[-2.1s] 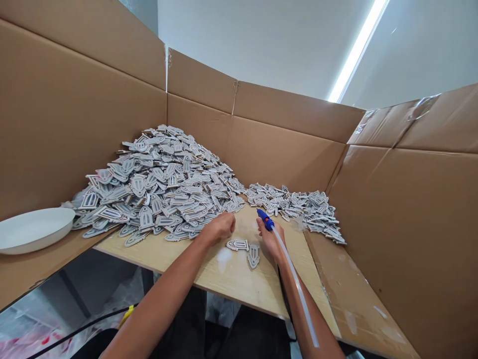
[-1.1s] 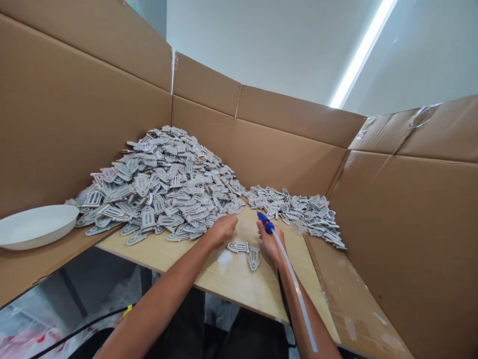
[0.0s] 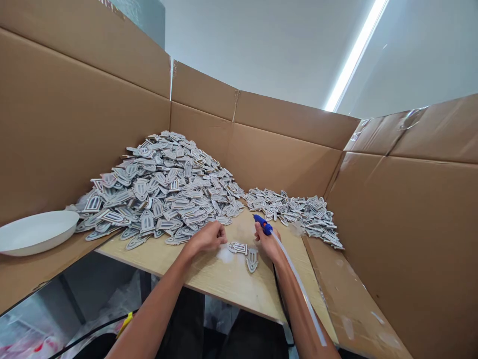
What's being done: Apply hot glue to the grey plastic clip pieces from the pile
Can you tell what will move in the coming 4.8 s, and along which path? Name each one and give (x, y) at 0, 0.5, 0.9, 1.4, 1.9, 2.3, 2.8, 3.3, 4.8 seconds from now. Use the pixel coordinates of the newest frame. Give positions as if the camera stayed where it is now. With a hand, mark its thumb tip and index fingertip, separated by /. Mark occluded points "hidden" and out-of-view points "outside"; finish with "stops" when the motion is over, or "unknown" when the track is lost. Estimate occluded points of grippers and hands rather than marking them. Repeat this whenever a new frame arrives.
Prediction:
blue hot glue gun: (264, 225) (261, 229) (270, 225) (279, 221) (268, 223) (265, 223) (268, 224) (266, 223) (272, 221)
grey plastic clip piece: (238, 248) (238, 248) (240, 248) (250, 221) (251, 231) (252, 228) (251, 227) (244, 213) (241, 212)
left hand: (226, 241)/(223, 243) (242, 237)/(241, 241) (233, 254)/(236, 243) (256, 225)/(249, 231) (260, 227)/(258, 233) (261, 231)/(257, 234) (263, 231)/(255, 231) (253, 217)/(246, 219) (246, 219)/(244, 218)
right hand: (256, 221)/(256, 235) (244, 236)/(252, 242) (254, 229)/(262, 233) (262, 221)/(269, 228) (258, 225)/(260, 229) (254, 227)/(259, 230) (254, 225)/(263, 234) (264, 219)/(257, 234) (263, 219)/(262, 230)

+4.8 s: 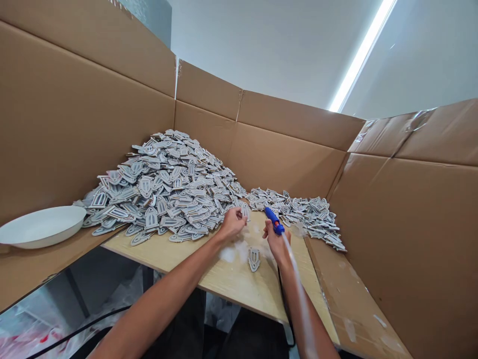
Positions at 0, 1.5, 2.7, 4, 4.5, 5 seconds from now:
blue hot glue gun: (275, 221) (266, 224) (265, 224) (289, 221) (282, 223) (275, 235)
left hand: (249, 219)/(246, 218) (252, 216)/(245, 212) (251, 215)/(246, 211) (223, 187)/(207, 177) (255, 257)/(254, 245) (255, 266)/(252, 252)
right hand: (266, 219)/(264, 230) (260, 220)/(260, 239) (258, 221)/(261, 242) (283, 214)/(276, 227) (274, 216)/(270, 232) (266, 252)/(270, 250)

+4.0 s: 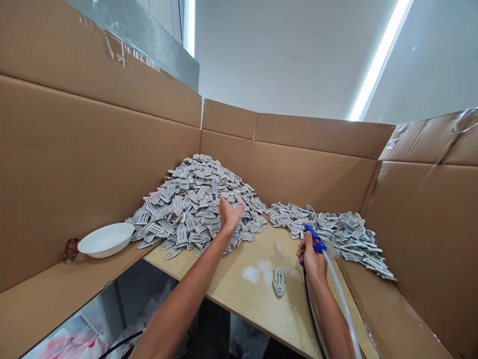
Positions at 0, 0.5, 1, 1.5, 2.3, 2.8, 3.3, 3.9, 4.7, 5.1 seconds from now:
blue hot glue gun: (314, 239) (307, 241) (300, 254) (300, 248) (301, 241) (298, 241) (303, 240) (296, 242) stops
grey plastic clip piece: (279, 282) (279, 282) (283, 288) (270, 236) (275, 239) stops
left hand: (243, 203)/(229, 194) (280, 278)/(277, 264) (281, 288)/(277, 271) (272, 241)/(266, 236) (286, 245)/(277, 237) (289, 246)/(281, 241) (288, 247)/(282, 242) (280, 246)/(283, 235) (279, 246)/(287, 241) (280, 241)/(279, 237)
right hand: (308, 230)/(301, 245) (297, 233)/(295, 250) (292, 273)/(296, 271) (290, 262)/(293, 259) (286, 238)/(286, 241) (284, 239)/(286, 243) (285, 238)/(290, 242) (285, 242)/(288, 242) (284, 246)/(289, 242) (283, 243)/(292, 243)

